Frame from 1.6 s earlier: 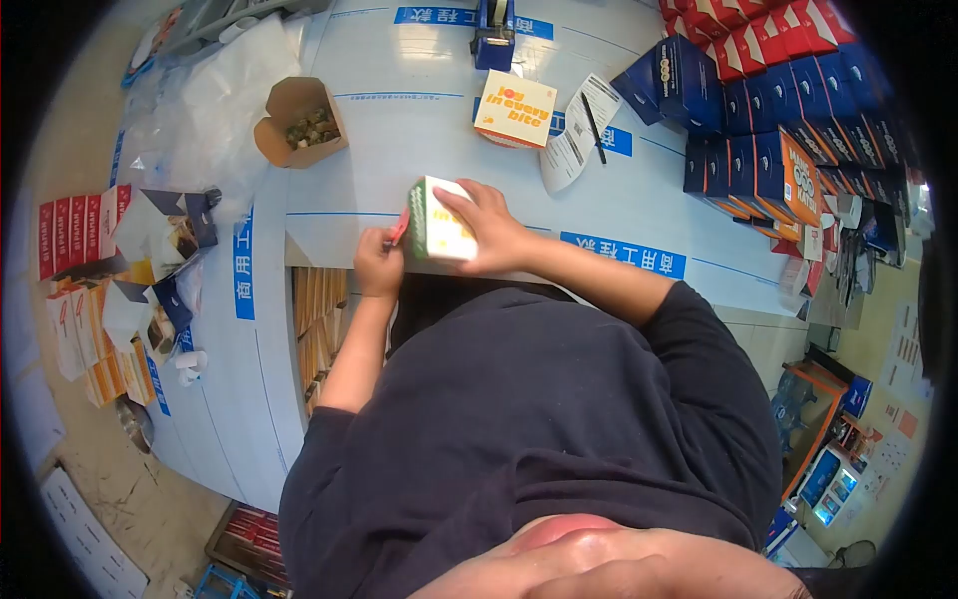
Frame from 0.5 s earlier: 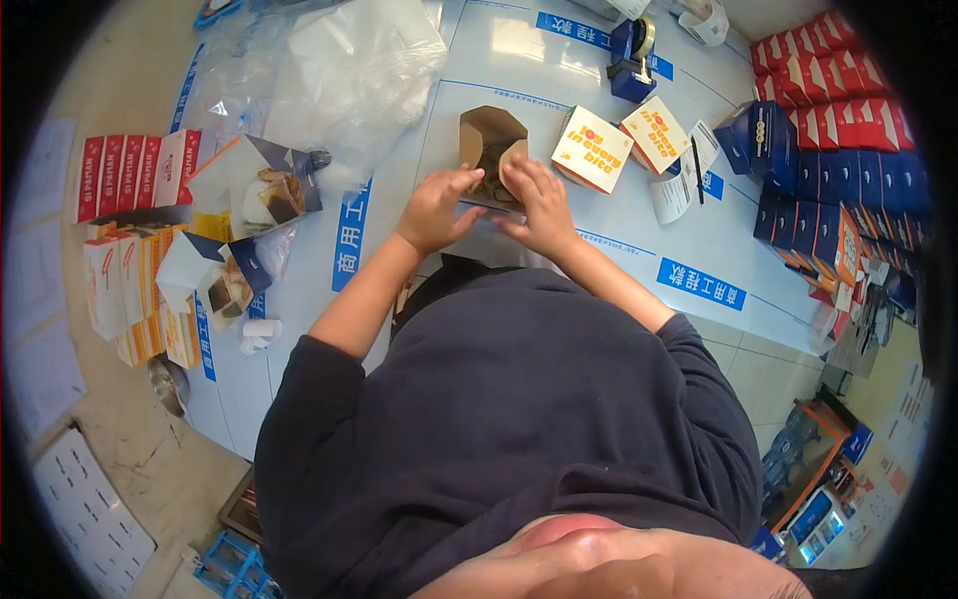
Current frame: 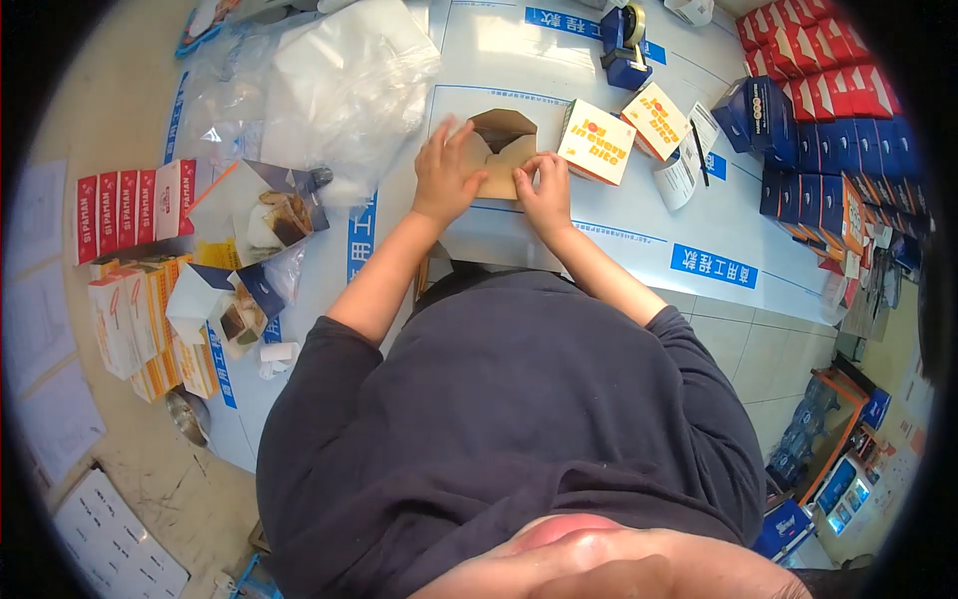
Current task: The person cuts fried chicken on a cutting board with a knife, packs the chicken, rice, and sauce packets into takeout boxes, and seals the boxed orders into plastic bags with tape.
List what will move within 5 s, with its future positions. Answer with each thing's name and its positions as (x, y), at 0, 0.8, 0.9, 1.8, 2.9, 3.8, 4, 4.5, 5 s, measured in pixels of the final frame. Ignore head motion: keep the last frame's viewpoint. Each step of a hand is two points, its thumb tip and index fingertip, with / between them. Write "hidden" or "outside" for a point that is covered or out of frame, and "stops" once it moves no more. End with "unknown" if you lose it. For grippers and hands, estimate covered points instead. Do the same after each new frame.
brown kraft takeout box: (500, 157) (512, 207) (514, 206) (515, 210) (517, 209) (529, 186) stops
clear plastic bag: hidden hidden hidden hidden hidden (360, 111) (348, 116) (363, 116) (402, 185)
left hand: (485, 170)/(469, 129) (497, 204)/(498, 161) (505, 207)/(508, 161) (507, 208)/(515, 166) (481, 206)/(492, 171) (405, 185)/(410, 173) (390, 183)/(393, 169) (404, 233)/(408, 217) (394, 216)/(389, 199)
right hand: (510, 177)/(522, 165) (525, 198)/(528, 194) (520, 200)/(526, 196) (519, 206)/(527, 203) (545, 194)/(551, 191) (362, 83)/(368, 75) (346, 98)/(351, 101) (376, 81)/(375, 71) (434, 271)/(435, 259)

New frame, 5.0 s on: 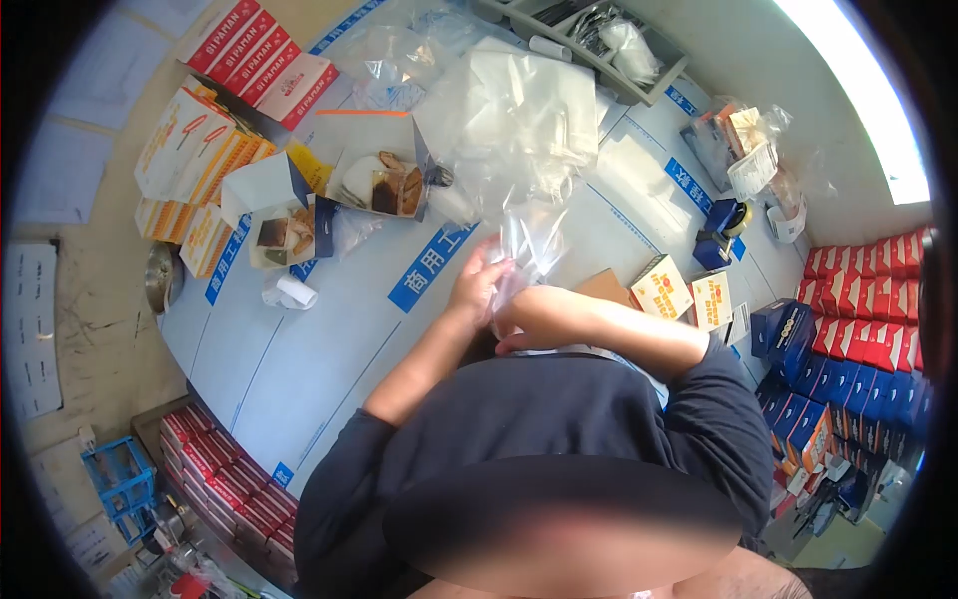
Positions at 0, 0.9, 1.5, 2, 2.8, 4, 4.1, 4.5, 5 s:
brown kraft takeout box: (602, 289) (602, 289) (602, 289) (602, 289) (602, 311) (610, 322) (609, 323) (611, 331) hidden
white box with yellow lettering: (660, 288) (660, 288) (660, 288) (660, 288) (660, 288) (660, 288) (660, 288) (738, 290) (589, 315)
clear plastic bag: (527, 240) (546, 433) (414, 464) (437, 466) (538, 506) (626, 334) (624, 334) (627, 347) (644, 357)
left hand: (501, 257)/(500, 241) (469, 499)/(459, 475) (320, 434)/(304, 430) (288, 513)/(271, 501) (514, 489)/(512, 460) (572, 344)/(588, 295) (571, 344)/(588, 293) (582, 345)/(584, 288) (603, 373)/(605, 311)
right hand: (513, 321)/(516, 313) (611, 405)/(608, 395) (556, 457)/(578, 472) (650, 427)/(667, 413) (611, 347)/(612, 281) (683, 322)/(672, 317) (686, 310)/(679, 314) (740, 309)/(732, 291) (622, 318)/(633, 298)

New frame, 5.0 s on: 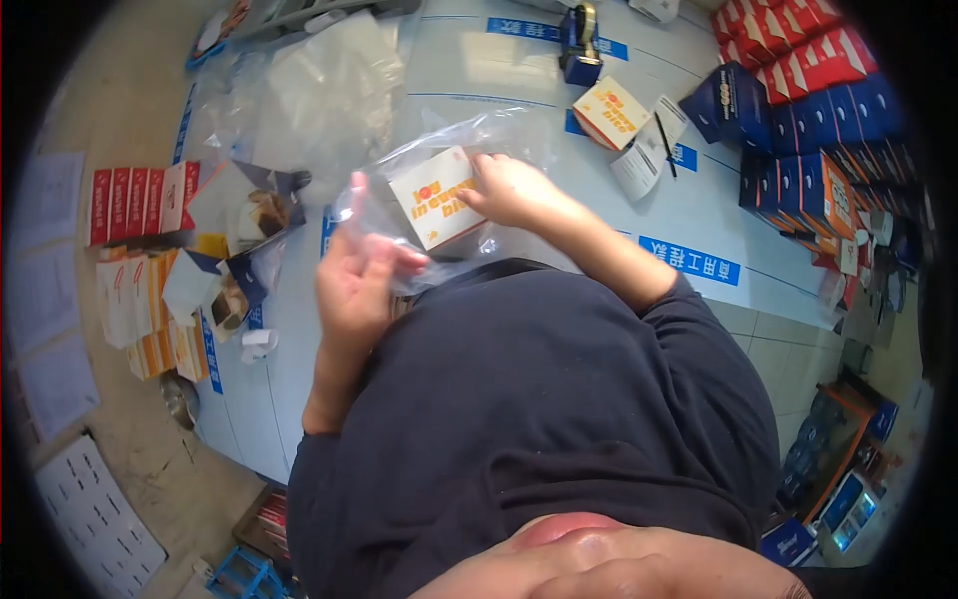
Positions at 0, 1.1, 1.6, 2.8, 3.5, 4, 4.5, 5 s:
brown kraft takeout box: hidden (420, 172) hidden hidden hidden (712, 147) (642, 175) hidden
white box with yellow lettering: (440, 199) (457, 201) (464, 202) hidden (627, 171) (723, 121) (656, 167) hidden
white box with yellow lettering: (611, 114) (574, 84) (418, 211) (466, 203) (575, 145) (655, 45) (614, 128) (556, 200)
clear plastic bag: (442, 198) (436, 197) (419, 195) (470, 204) (464, 153) (606, 72) (574, 123) (515, 204)
left hand: (384, 242)/(365, 187) (362, 244)/(339, 190) (331, 220)/(328, 164) (449, 238)/(442, 181) (634, 244)/(568, 132) outside (605, 52)/(584, 60) (568, 199)/(556, 200)
right hand: (469, 179)/(482, 155) (595, 81)/(568, 83) (515, 184)/(557, 159) (482, 234)/(466, 200) (590, 138)/(500, 148) (644, 218)/(698, 108) (630, 230)/(705, 152) (707, 189)/(705, 182)

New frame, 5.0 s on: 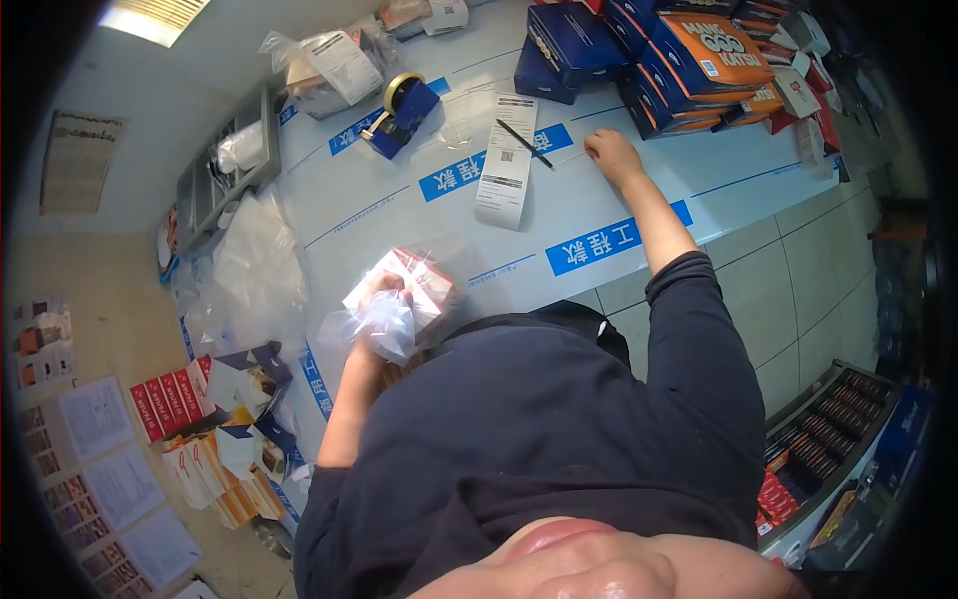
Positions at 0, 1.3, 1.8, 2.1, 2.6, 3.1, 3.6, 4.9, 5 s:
white box with yellow lettering: (404, 292) (427, 271) stops
clear plastic bag: (398, 302) (436, 301) (437, 282) (435, 281) (423, 277) (437, 262) stops
white paper receipt: (507, 160) (507, 160) (507, 160) (507, 160) (507, 160) (495, 160) (364, 156) (367, 299) (390, 293)
left hand: (408, 288)/(401, 294) (427, 307)/(433, 302) (425, 292)/(424, 286) (426, 290)/(427, 287) (421, 304)/(420, 301) (383, 250)/(385, 234) (371, 154)/(380, 151) (361, 283)/(352, 257) (388, 292)/(361, 270)
right hand: (593, 152)/(588, 146) (454, 318)/(436, 323) (429, 293)/(432, 262) (428, 298)/(429, 263) (432, 288)/(425, 251) (499, 171)/(523, 145) (399, 203)/(379, 191) (398, 148)/(409, 154) (350, 176)/(367, 179)

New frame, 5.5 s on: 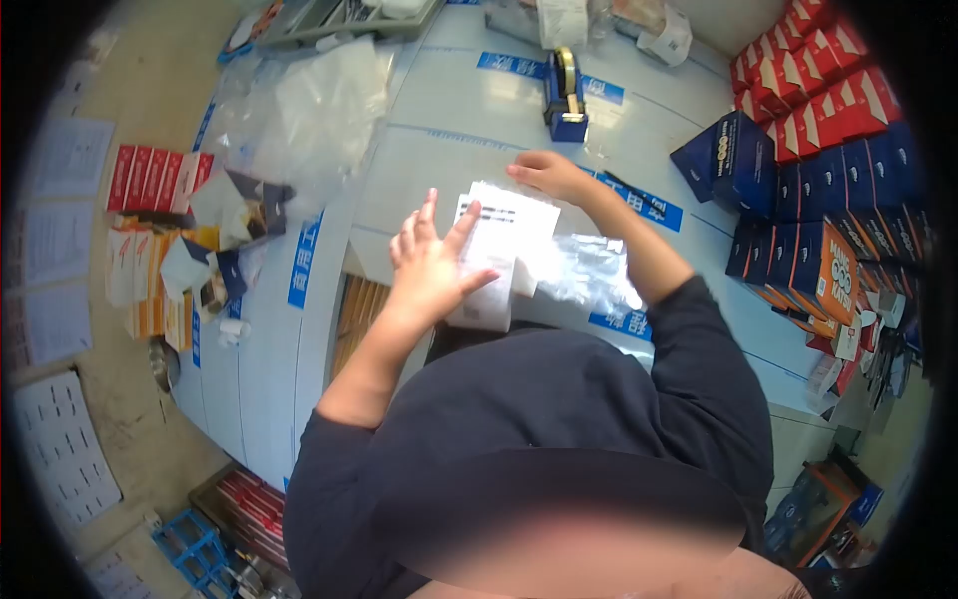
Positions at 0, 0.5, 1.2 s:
white paper receipt: (485, 258) (483, 232) (483, 232)
left hand: (490, 262)/(469, 196) (559, 132)/(555, 114) (575, 147)/(573, 158)
right hand: (512, 163)/(522, 168) (579, 116)/(582, 120) (567, 173)/(572, 178)

